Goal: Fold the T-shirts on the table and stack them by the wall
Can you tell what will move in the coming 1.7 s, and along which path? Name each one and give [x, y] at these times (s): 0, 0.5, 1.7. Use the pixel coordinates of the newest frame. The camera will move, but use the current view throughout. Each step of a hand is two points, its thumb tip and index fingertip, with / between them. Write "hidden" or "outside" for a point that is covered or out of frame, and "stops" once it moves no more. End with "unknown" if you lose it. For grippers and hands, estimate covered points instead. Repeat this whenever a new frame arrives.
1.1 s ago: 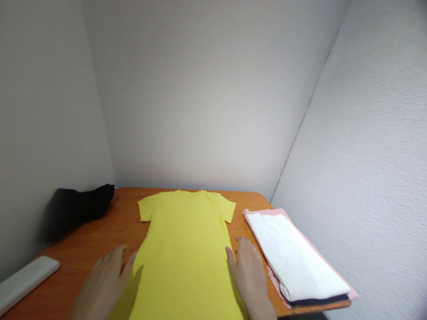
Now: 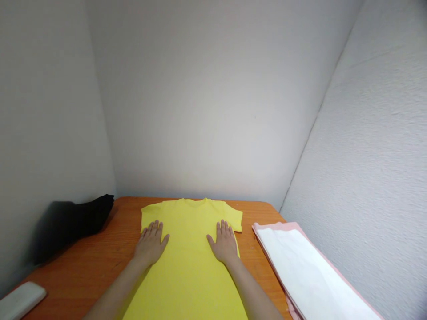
left hand: [167, 235]/[161, 224] [190, 254]/[191, 238] [173, 285]/[166, 257]
right hand: [209, 235]/[219, 223] [190, 249]/[194, 235] outside/[228, 282]

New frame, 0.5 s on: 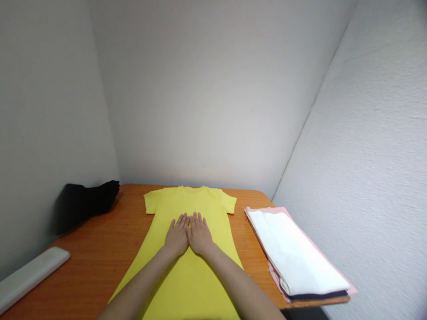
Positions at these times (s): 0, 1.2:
left hand: [189, 231]/[189, 219] [174, 254]/[168, 233]
right hand: [188, 226]/[192, 216] [215, 283]/[220, 251]

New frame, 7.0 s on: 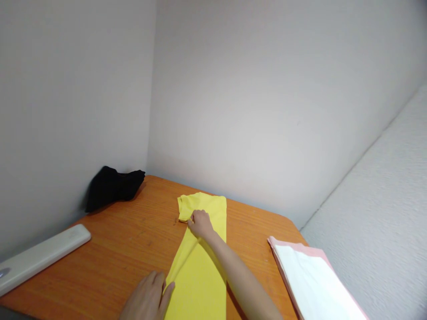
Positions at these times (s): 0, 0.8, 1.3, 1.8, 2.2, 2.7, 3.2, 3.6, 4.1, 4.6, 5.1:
yellow T-shirt: [203, 265] [197, 246] [197, 236] [196, 234] [195, 232] [197, 240] [197, 240] [198, 239] [205, 235] [204, 239] [197, 239]
right hand: [189, 220]/[192, 220] [192, 218]/[200, 206] [194, 212]/[202, 200] [197, 209]/[202, 199] [196, 212]/[202, 201] [192, 215]/[198, 201] [192, 217]/[199, 200] [191, 217]/[198, 201] [206, 220]/[208, 218] [201, 224]/[199, 215] [197, 222]/[196, 218]

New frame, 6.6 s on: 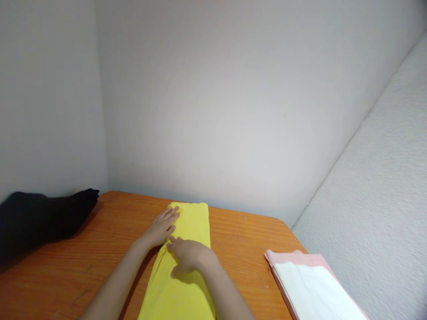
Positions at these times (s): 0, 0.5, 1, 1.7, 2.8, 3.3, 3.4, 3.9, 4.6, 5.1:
yellow T-shirt: [177, 281] [177, 281] [177, 281] [177, 281] [177, 281] outside outside outside outside outside
left hand: [172, 226]/[179, 215] [166, 247]/[179, 218] [162, 248]/[178, 224] [175, 285]/[187, 262] outside unknown
right hand: [174, 280]/[166, 248] [195, 227]/[200, 214] [194, 231]/[202, 217] [186, 264]/[192, 239] outside unknown

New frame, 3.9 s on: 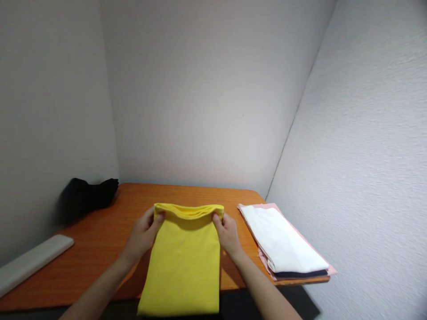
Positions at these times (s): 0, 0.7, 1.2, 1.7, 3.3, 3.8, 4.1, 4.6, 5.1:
yellow T-shirt: [185, 260] [183, 253] [183, 253] [183, 253] hidden hidden [235, 223] [284, 230] [280, 232]
left hand: [163, 217]/[165, 214] [168, 215]/[168, 208] [181, 238]/[182, 223] [181, 238]/[182, 224] unknown
right hand: [214, 214]/[211, 223] [207, 216]/[209, 210] [183, 242]/[191, 224] [184, 240]/[191, 224] unknown

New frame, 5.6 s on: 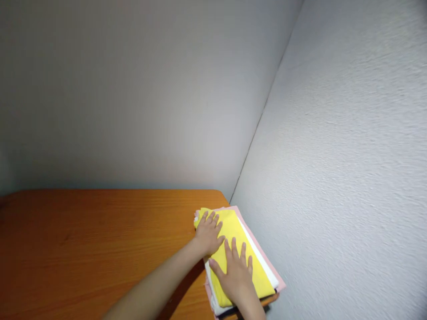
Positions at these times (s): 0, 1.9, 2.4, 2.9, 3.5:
left hand: [227, 234]/[225, 221] outside outside outside/[21, 208] outside/[81, 293]

